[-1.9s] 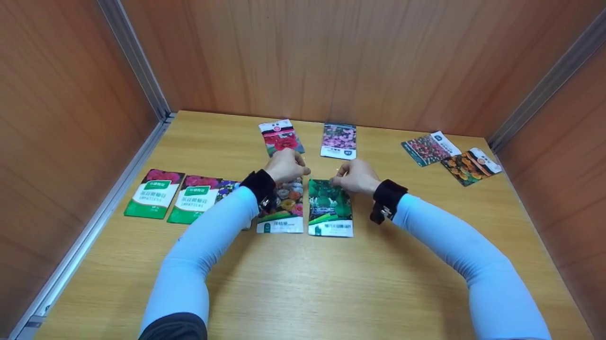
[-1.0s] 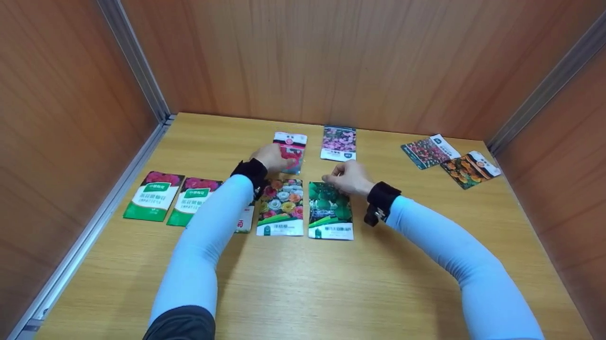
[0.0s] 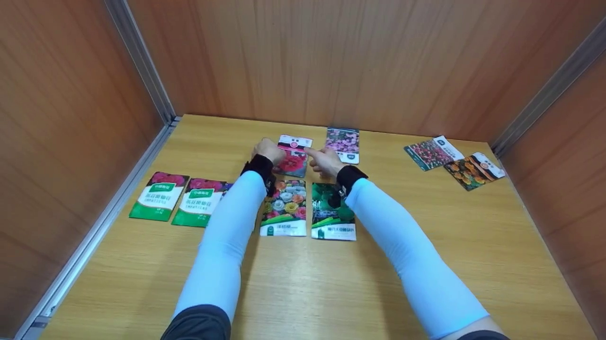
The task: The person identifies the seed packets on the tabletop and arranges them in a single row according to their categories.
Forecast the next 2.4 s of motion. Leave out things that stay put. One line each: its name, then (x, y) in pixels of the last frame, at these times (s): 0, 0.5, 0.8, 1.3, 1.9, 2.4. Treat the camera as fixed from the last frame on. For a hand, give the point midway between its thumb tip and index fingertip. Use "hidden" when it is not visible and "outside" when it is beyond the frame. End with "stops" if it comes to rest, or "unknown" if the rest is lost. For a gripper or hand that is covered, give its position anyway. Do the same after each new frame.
red-pink hollyhock seed packet: (293, 157) (289, 152) (297, 148) (304, 142) (323, 150) hidden
left hand: (274, 152) (274, 155) (282, 157) (289, 138) (309, 138) unknown
right hand: (307, 151) (299, 153) (305, 152) (309, 146) (331, 137) unknown

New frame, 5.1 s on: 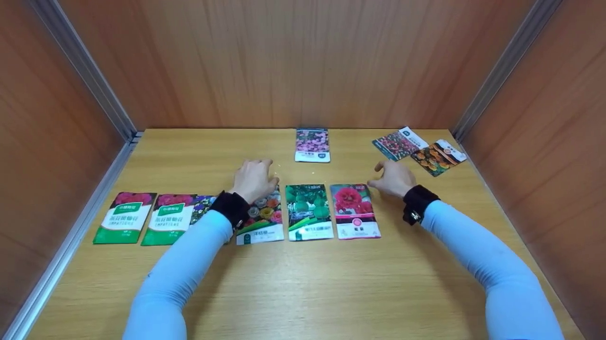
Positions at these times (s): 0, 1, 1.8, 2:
orange marigold seed packet: (438, 157) (442, 155) (426, 164) (420, 155)
left hand: (270, 171) (284, 173) (281, 172) (289, 172)
right hand: (367, 178) (402, 163) (427, 175) (424, 159)

